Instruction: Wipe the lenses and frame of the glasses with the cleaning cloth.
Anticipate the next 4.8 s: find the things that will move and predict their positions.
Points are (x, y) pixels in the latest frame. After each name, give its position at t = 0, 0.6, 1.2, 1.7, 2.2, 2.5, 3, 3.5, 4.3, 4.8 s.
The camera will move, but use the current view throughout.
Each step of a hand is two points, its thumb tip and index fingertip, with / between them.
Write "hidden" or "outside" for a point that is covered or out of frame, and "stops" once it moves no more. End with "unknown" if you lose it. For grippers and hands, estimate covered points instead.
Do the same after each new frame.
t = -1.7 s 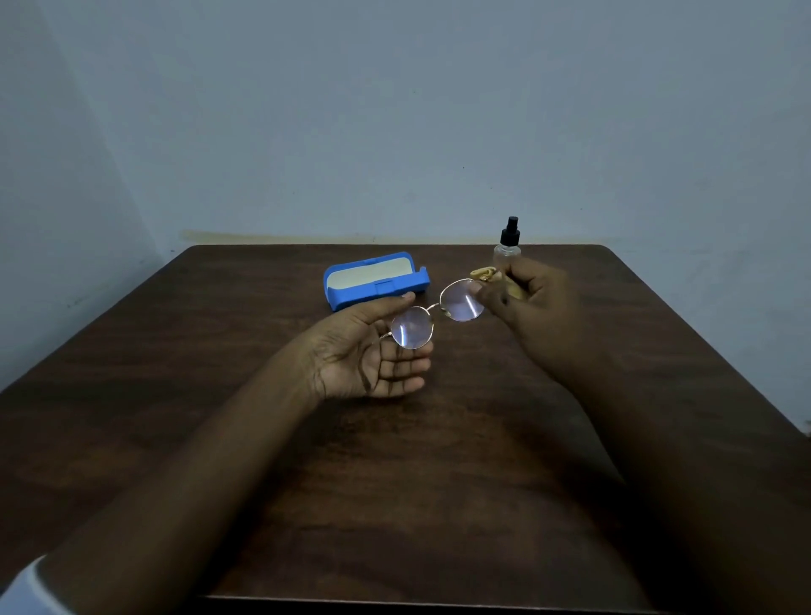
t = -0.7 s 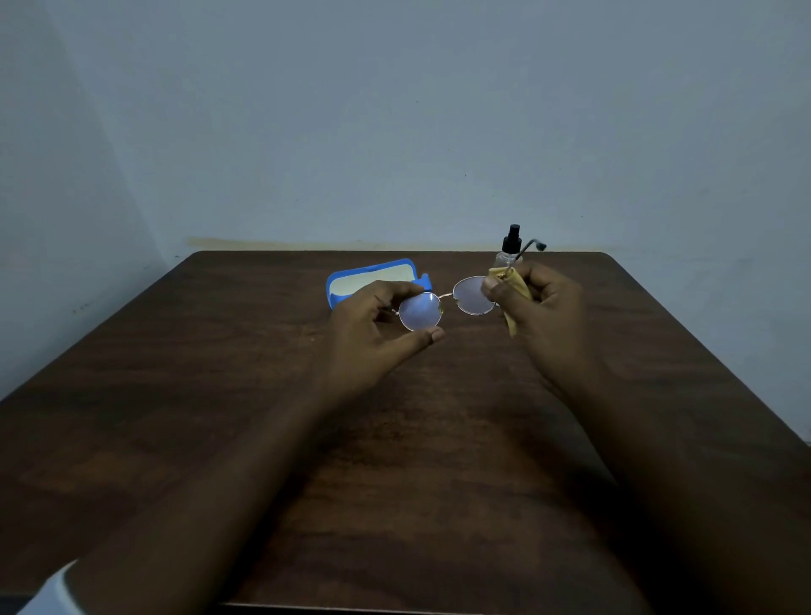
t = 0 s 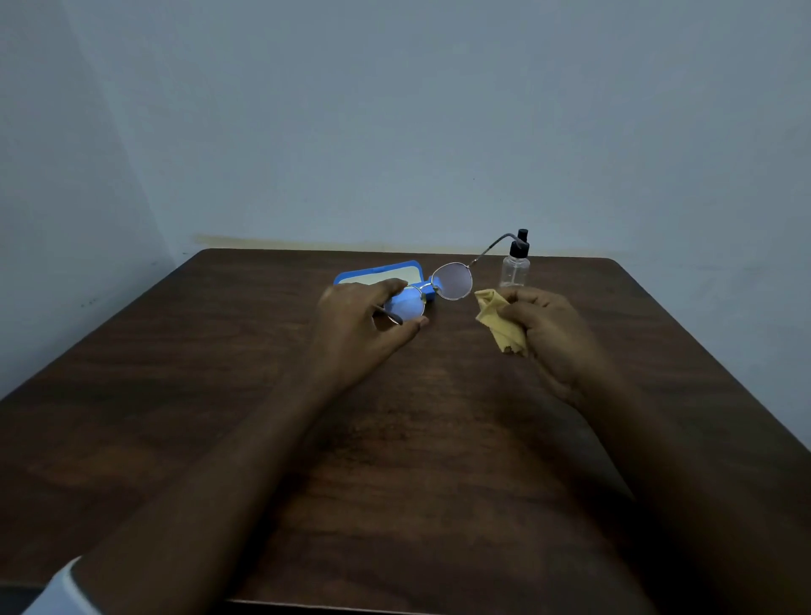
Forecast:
round metal-frame glasses: (428, 287) (444, 298) (450, 304) (456, 305) (456, 307) (456, 304) (461, 312) (457, 312) (463, 316) (465, 314)
yellow cleaning cloth: (501, 320) (487, 302) (475, 311) (484, 313) (482, 318) (488, 314) (489, 309) (484, 313) (495, 312) (499, 309)
left hand: (417, 313)/(403, 283) (431, 326)/(416, 296) (430, 335)/(413, 299) (437, 337)/(420, 300) (434, 338)/(423, 300) (438, 336)/(424, 298) (439, 342)/(429, 303) (439, 341)/(427, 304) (441, 345)/(432, 308) (444, 345)/(433, 308)
right hand: (499, 312)/(482, 304) (485, 296)/(509, 292) (483, 300)/(484, 308) (476, 298)/(487, 303) (473, 304)/(484, 307) (485, 289)/(488, 309) (474, 304)/(499, 287) (481, 306)/(487, 286) (470, 315)/(487, 282) (487, 292)/(495, 282)

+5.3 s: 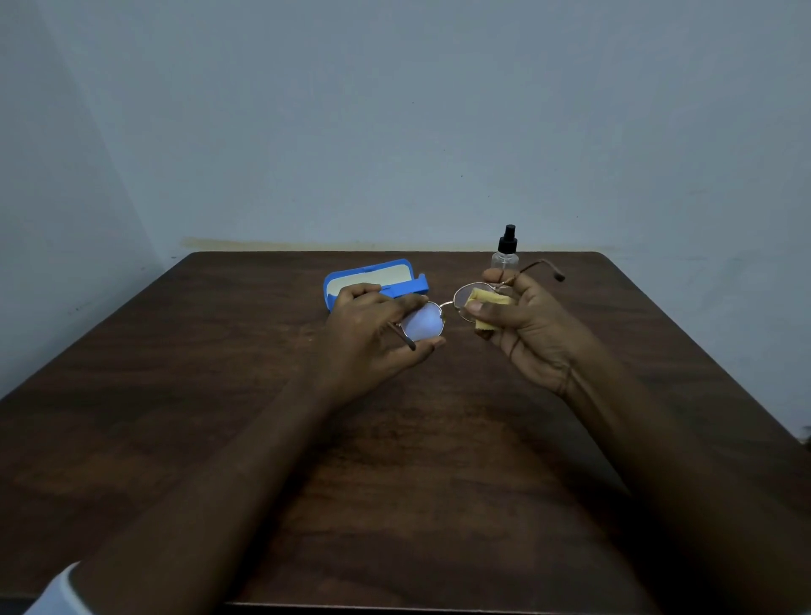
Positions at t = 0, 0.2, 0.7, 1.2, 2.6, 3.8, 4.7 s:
round metal-frame glasses: (447, 304) (444, 303) (439, 299) (444, 301) (443, 302) (442, 301) (418, 277)
left hand: (431, 336)/(412, 302) (429, 334)/(411, 300) (426, 331)/(409, 302) (427, 333)/(409, 298) (425, 334)/(412, 298) (427, 332)/(415, 297) (409, 313)/(387, 283)
right hand: (468, 308)/(482, 277) (475, 295)/(496, 285) (477, 281)/(504, 288) (474, 290)/(498, 281) (472, 294)/(479, 282) (477, 300)/(488, 275) (488, 280)/(498, 281)

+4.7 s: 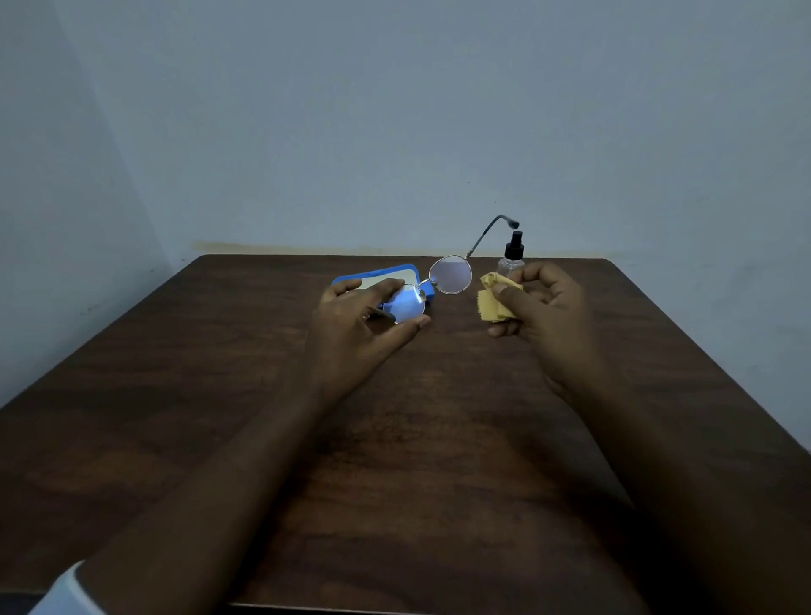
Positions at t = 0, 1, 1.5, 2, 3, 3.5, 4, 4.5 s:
round metal-frame glasses: (426, 283) (438, 289) (435, 288) (448, 298) (437, 302) (445, 307) (452, 301) (431, 383)
yellow cleaning cloth: (495, 299) (459, 320) (455, 319) (447, 325) (451, 329) (454, 330) (469, 337) (469, 403)
left hand: (417, 318)/(395, 287) (437, 324)/(407, 297) (431, 319)/(406, 299) (441, 330)/(414, 301) (440, 338)/(423, 310) (444, 341)/(430, 312) (445, 374)/(436, 280) (407, 380)/(403, 251)
right hand: (496, 286)/(506, 287) (462, 317)/(450, 316) (460, 312)/(448, 301) (443, 316)/(476, 297) (440, 325)/(486, 273) (435, 319)/(469, 283) (455, 334)/(482, 282) (461, 411)/(443, 344)

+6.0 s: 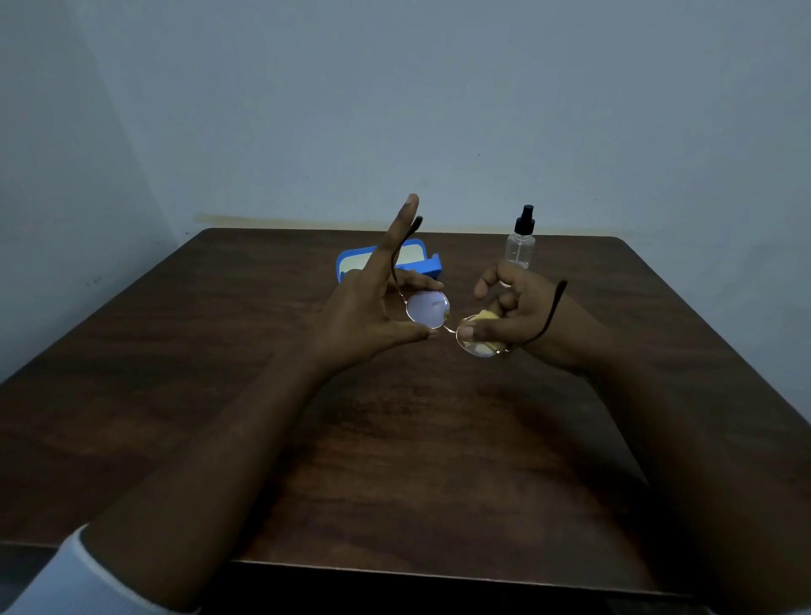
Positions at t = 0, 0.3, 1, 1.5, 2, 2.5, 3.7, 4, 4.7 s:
round metal-frame glasses: (451, 330) (451, 335) (448, 324) (448, 319) (459, 340) (463, 346) (455, 314) (440, 288) (426, 271)
yellow cleaning cloth: (487, 328) (485, 333) (489, 325) (492, 326) (481, 306) (472, 332) (515, 292) (513, 278) (497, 294)
left hand: (443, 313)/(407, 198) (443, 319)/(413, 207) (439, 312)/(403, 205) (440, 315)/(395, 201) (446, 333)/(423, 214) (448, 344)/(435, 223) (445, 325)/(398, 210) (432, 309)/(360, 219) (420, 274)/(336, 194)
right hand: (463, 332)/(477, 297) (459, 355)/(466, 302) (467, 339)/(472, 294) (477, 290)/(490, 294) (487, 304)/(479, 285) (471, 335)/(469, 322) (515, 282)/(519, 274) (517, 267)/(520, 261) (493, 272)/(487, 279)

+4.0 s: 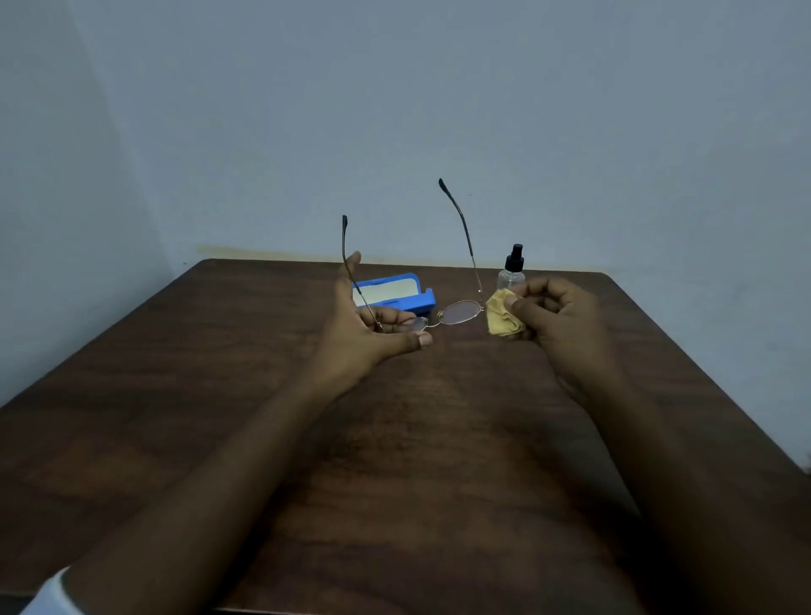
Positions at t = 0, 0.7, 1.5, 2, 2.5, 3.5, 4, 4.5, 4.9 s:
round metal-frame glasses: (433, 323) (420, 307) (411, 288) (405, 296) (401, 299) (407, 306) stops
yellow cleaning cloth: (503, 314) (488, 331) (484, 331) (478, 332) (473, 335) (450, 308) (446, 322) (455, 312) (441, 316)
left hand: (426, 344)/(357, 256) (414, 310)/(335, 233) (446, 338)/(383, 238) (437, 339)/(357, 235) (436, 333)/(387, 253) (433, 323)/(400, 278) (441, 331)/(406, 283) (436, 325)/(402, 284) (437, 324)/(403, 287)
right hand: (507, 303)/(510, 298) (484, 309)/(478, 316) (480, 312)/(471, 309) (473, 315)/(463, 314) (469, 316)/(452, 312) (475, 314)/(465, 301) (465, 326)/(448, 313) (476, 314)/(465, 305) (463, 316)/(450, 304)

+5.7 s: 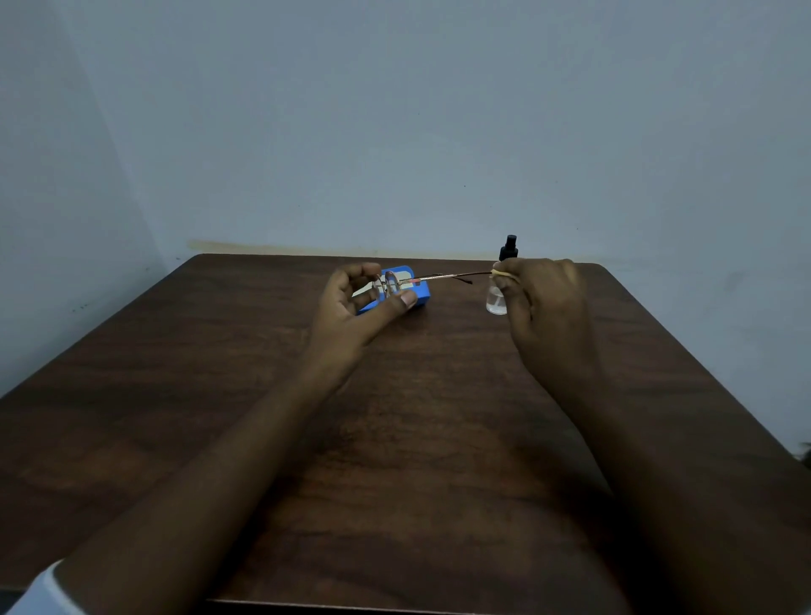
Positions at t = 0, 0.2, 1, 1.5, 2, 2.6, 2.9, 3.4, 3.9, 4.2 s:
round metal-frame glasses: (393, 283) (392, 287) (406, 315) (410, 334) (398, 322) (374, 322) (383, 315) (406, 320) (448, 313) (448, 334)
yellow cleaning cloth: (502, 274) (490, 279) (489, 274) (452, 291) (485, 274) (532, 290) (478, 330) (473, 313) (498, 303) (505, 307)
left hand: (408, 292)/(379, 271) (407, 298)/(388, 274) (422, 268)/(425, 249) (433, 293)/(438, 296) (414, 281)/(420, 285) (370, 258)/(381, 267) (362, 252)/(368, 255) (376, 266)/(381, 268) (364, 244)/(325, 179) (468, 280)/(480, 262)
right hand: (511, 280)/(501, 275) (506, 286)/(492, 278) (514, 278)/(498, 267) (480, 284)/(465, 279) (496, 278)/(488, 273) (528, 287)/(520, 292) (470, 318)/(462, 309) (474, 298)/(465, 297) (482, 287)/(474, 294) (486, 295)/(469, 292)

